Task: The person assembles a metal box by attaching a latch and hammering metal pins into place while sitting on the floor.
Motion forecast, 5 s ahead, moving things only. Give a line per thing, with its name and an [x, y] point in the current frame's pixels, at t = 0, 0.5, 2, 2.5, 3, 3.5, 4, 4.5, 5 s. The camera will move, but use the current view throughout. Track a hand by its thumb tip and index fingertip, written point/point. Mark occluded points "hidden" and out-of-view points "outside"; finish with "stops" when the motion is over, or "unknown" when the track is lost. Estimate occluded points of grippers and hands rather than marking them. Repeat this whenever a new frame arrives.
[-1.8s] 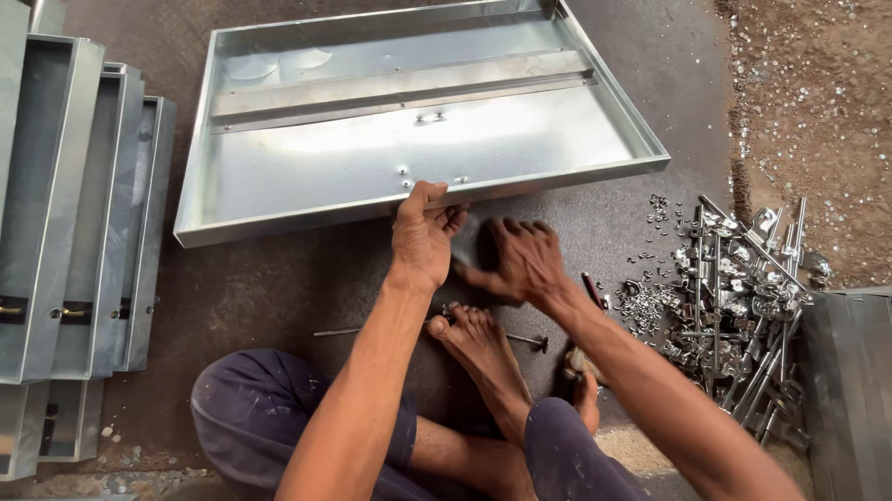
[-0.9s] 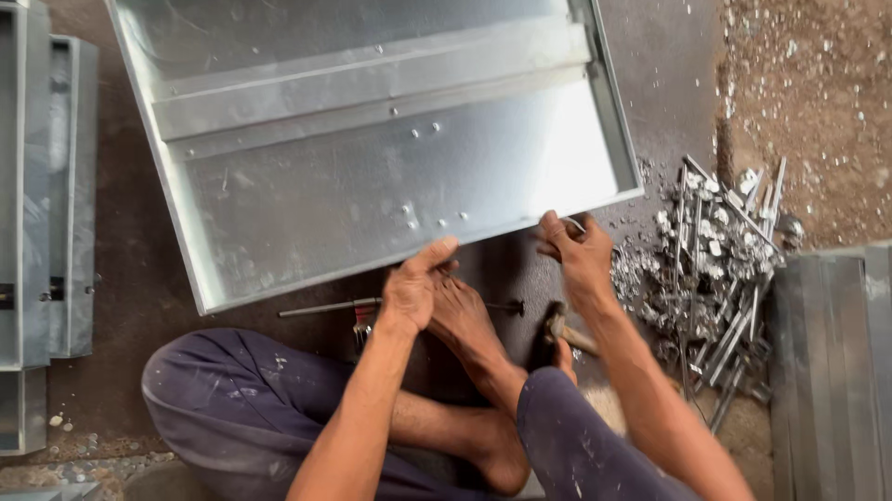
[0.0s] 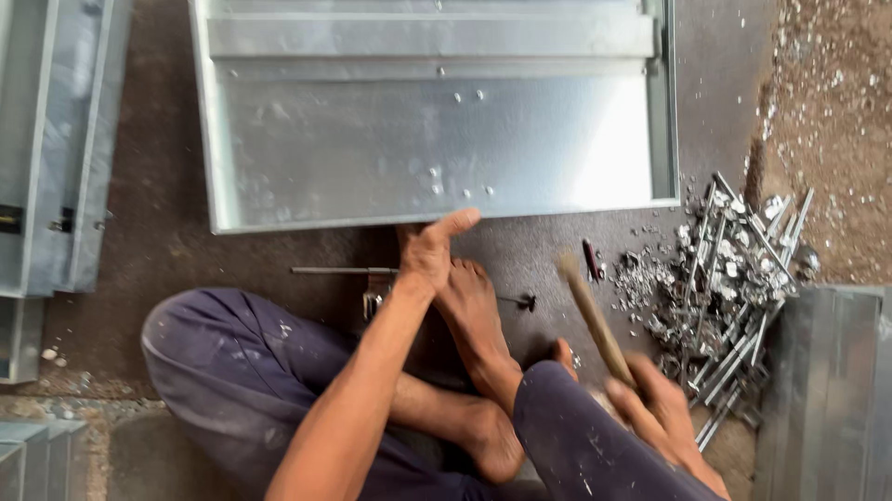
galvanized sheet metal box lid: [439, 77] [441, 78] [496, 62] [499, 69] [508, 64] [521, 48] [527, 80] stops
wooden-handled hammer: [599, 331] [543, 237] [664, 119] [594, 229] [610, 241] [627, 280] [622, 307] stops
left hand: [472, 221]/[452, 188] [473, 220]/[461, 193] [507, 191]/[494, 198] [492, 209]/[473, 185] [487, 206]/[468, 181] [491, 205]/[461, 181] [609, 279]/[617, 268] [605, 287]/[611, 283] [615, 258]/[614, 248]
right hand: [615, 384]/[612, 366] [569, 290]/[566, 316] [612, 183]/[629, 188] [591, 301]/[579, 305] [600, 301]/[594, 316] [609, 334]/[611, 345] [645, 300]/[651, 281] [672, 238]/[672, 221] [654, 261]/[652, 254]

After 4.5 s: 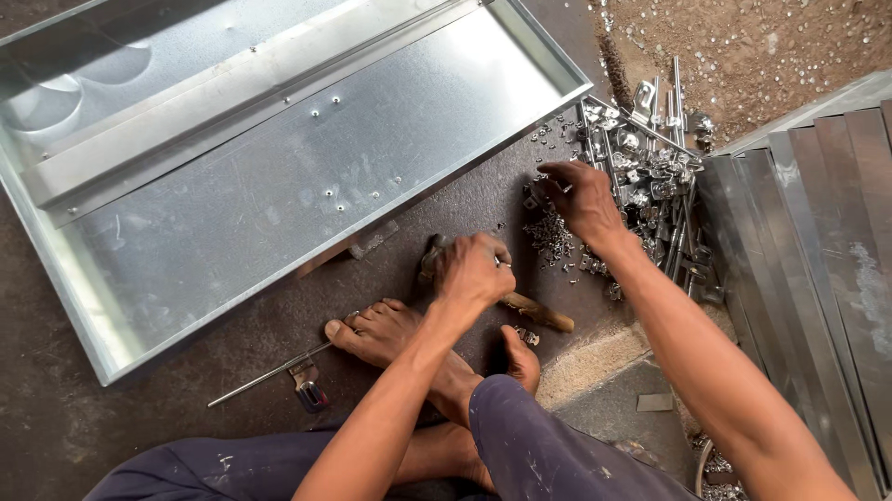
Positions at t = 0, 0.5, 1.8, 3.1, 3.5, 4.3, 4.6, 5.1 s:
galvanized sheet metal box lid: [279, 132] [279, 132] [279, 132] hidden [175, 44] [275, 139] [259, 78] [283, 141]
small metal latch bracket: hidden [487, 232] [418, 276] [212, 30] [184, 13] hidden hidden hidden
left hand: [502, 265]/[508, 258] [490, 241]/[485, 231] [415, 286]/[407, 265] unknown
right hand: [547, 185]/[540, 170] [532, 221]/[529, 215] [454, 265]/[447, 251] [249, 60]/[245, 29] [194, 21]/outside [374, 223]/[370, 225] [369, 165]/[371, 164] [454, 240]/[472, 220]

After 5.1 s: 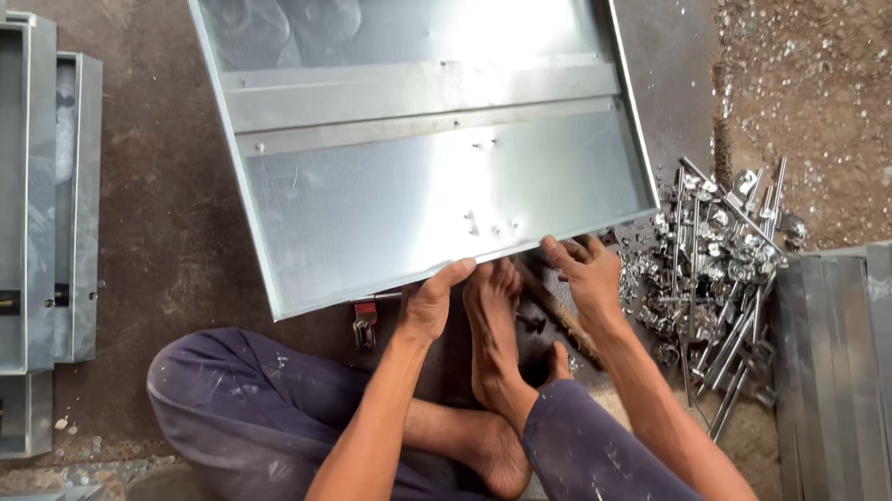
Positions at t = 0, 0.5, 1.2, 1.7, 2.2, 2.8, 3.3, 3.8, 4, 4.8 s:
galvanized sheet metal box lid: [432, 118] [440, 120] [453, 131] [446, 129] [459, 132] [482, 90] [471, 109] [462, 113] [450, 115] [458, 98]
wooden-handled hammer: [555, 310] [582, 332] [511, 273] [694, 251] [590, 326] hidden hidden [558, 294] [579, 322] [683, 281]
rectangular steel anvil block: hidden hidden hidden hidden hidden [463, 230] [461, 244] [460, 259] stops
left hand: [466, 268]/[467, 247] [463, 270]/[463, 249] [457, 273]/[460, 251] [454, 272]/[449, 249] [447, 255]/[457, 253] [431, 159]/[443, 157] [448, 231]/[470, 232] [314, 193]/[280, 211] [332, 224]/[283, 240] [329, 223]/[288, 227]
right hand: [547, 250]/[564, 238] [614, 380]/[613, 367] [550, 314]/[552, 327] [535, 301]/[543, 305] [611, 365]/[627, 367] [445, 237]/[451, 210] [476, 236]/[485, 203] [584, 331]/[608, 306] [606, 355]/[612, 342] [448, 264]/[471, 261]

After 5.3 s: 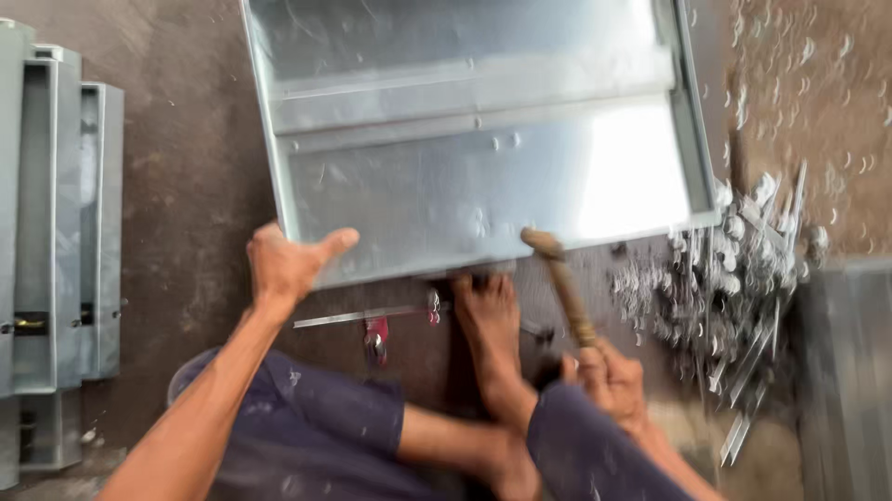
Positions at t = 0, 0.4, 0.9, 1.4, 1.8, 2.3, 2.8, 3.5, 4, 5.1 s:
galvanized sheet metal box lid: [481, 111] [478, 116] [400, 70] [533, 103] [481, 153] [481, 153] [481, 153] [471, 172] [458, 158] [461, 172]
wooden-handled hammer: [569, 299] [585, 291] [618, 329] [618, 329] [618, 329] [618, 329] [618, 329] hidden hidden hidden
sliding latch bolt with hasp: [374, 317] [374, 317] [374, 317] [370, 327] [279, 293] [335, 286] [348, 294] [336, 327] [455, 177] [439, 167]
small metal latch bracket: hidden hidden hidden [382, 75] [375, 165] [375, 165] [375, 165] [373, 188] [367, 202] [367, 202]
left hand: [351, 236]/[301, 238] [361, 270]/[394, 194] outside [432, 328]/[432, 309] [302, 259]/[298, 254] [362, 245]/[362, 235] [368, 250]/[369, 245] [363, 279]/[367, 276] [536, 190]/[534, 197] [512, 160]/[513, 157]
right hand: [569, 362]/[573, 355] [601, 330]/[616, 318] [484, 383]/[472, 355] [588, 227]/[587, 253] [543, 344]/[526, 345] [646, 236]/[652, 237] [646, 223]/[647, 218] [636, 244]/[634, 245] [569, 255]/[572, 247] [553, 257]/[553, 247]

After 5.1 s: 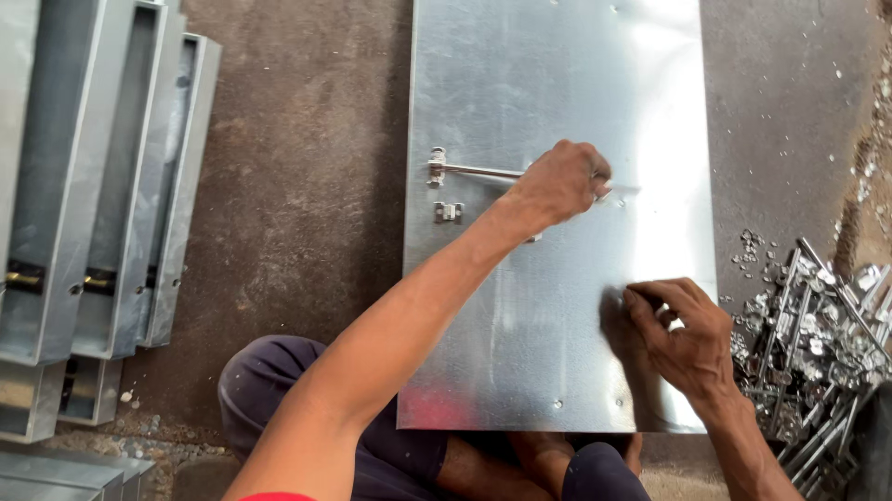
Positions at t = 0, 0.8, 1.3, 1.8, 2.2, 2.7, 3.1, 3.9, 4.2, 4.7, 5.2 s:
galvanized sheet metal box lid: [557, 195] [564, 201] [564, 201] [564, 201] [564, 201] [564, 201] [564, 201] [564, 201] [565, 193] [774, 224] [745, 183]
sliding latch bolt with hasp: [523, 177] [514, 174] [511, 173] [513, 168] [510, 167] [507, 166] [507, 168] [511, 163] [510, 166] [795, 52] [700, 335]
small metal latch bracket: [447, 212] [447, 212] [447, 212] [447, 212] [447, 212] [447, 212] [447, 212] [447, 212] [447, 212] [725, 167] hidden
left hand: [608, 186]/[607, 182] [538, 178]/[538, 169] [533, 173]/[536, 166] [535, 174]/[536, 159] [533, 169]/[538, 161] [533, 169]/[538, 162] [533, 171]/[538, 164] [530, 167]/[535, 151] [442, 220]/[424, 196] [690, 369]/[694, 147] [636, 324]/[669, 305]
right hand: [631, 300]/[632, 288] [557, 153]/[553, 158] [552, 160]/[543, 160] [551, 150]/[554, 143] [571, 157]/[565, 150] [554, 177]/[569, 157] [547, 177]/[580, 149] [545, 180]/[555, 156] [548, 179]/[544, 155] [850, 100]/[885, 33] [640, 255]/[625, 240]

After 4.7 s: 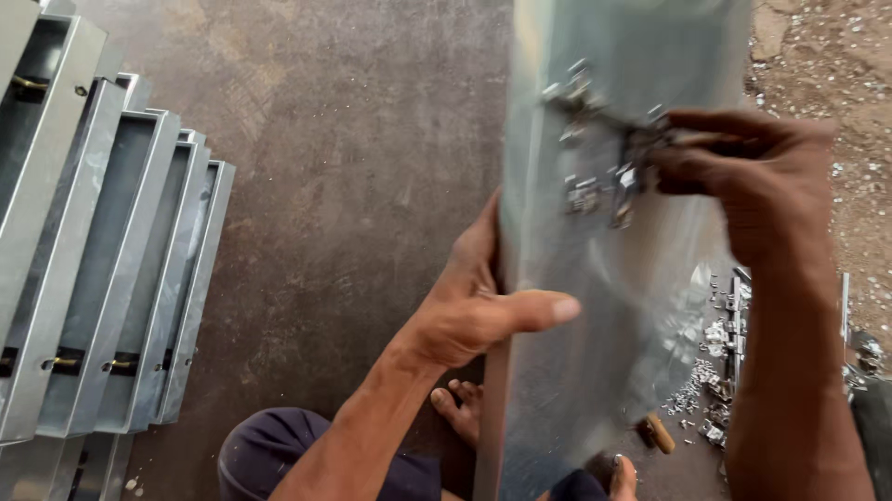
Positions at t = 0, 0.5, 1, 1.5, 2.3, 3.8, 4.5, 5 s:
galvanized sheet metal box lid: [613, 223] [636, 218] [501, 258] [501, 258] [486, 193] [477, 253] [479, 252] [483, 244]
wooden-handled hammer: [655, 431] [655, 431] [655, 431] [655, 431] hidden [597, 284] [623, 251] [590, 275]
sliding latch bolt with hasp: [630, 132] [658, 356] [570, 375] [567, 368] [519, 297] [534, 395] [532, 397] [532, 387]
left hand: [571, 312]/[559, 185] [573, 325]/[593, 306] [484, 362]/[488, 353] [508, 299]/[506, 296] [496, 246]/[500, 243] [493, 306]/[497, 308] stops
right hand: [668, 155]/[676, 117] [594, 292]/[583, 283] [569, 310]/[544, 310] [579, 310]/[549, 311] [510, 375]/[502, 360] [616, 377]/[618, 399] [649, 356]/[633, 379] [620, 363]/[620, 383]

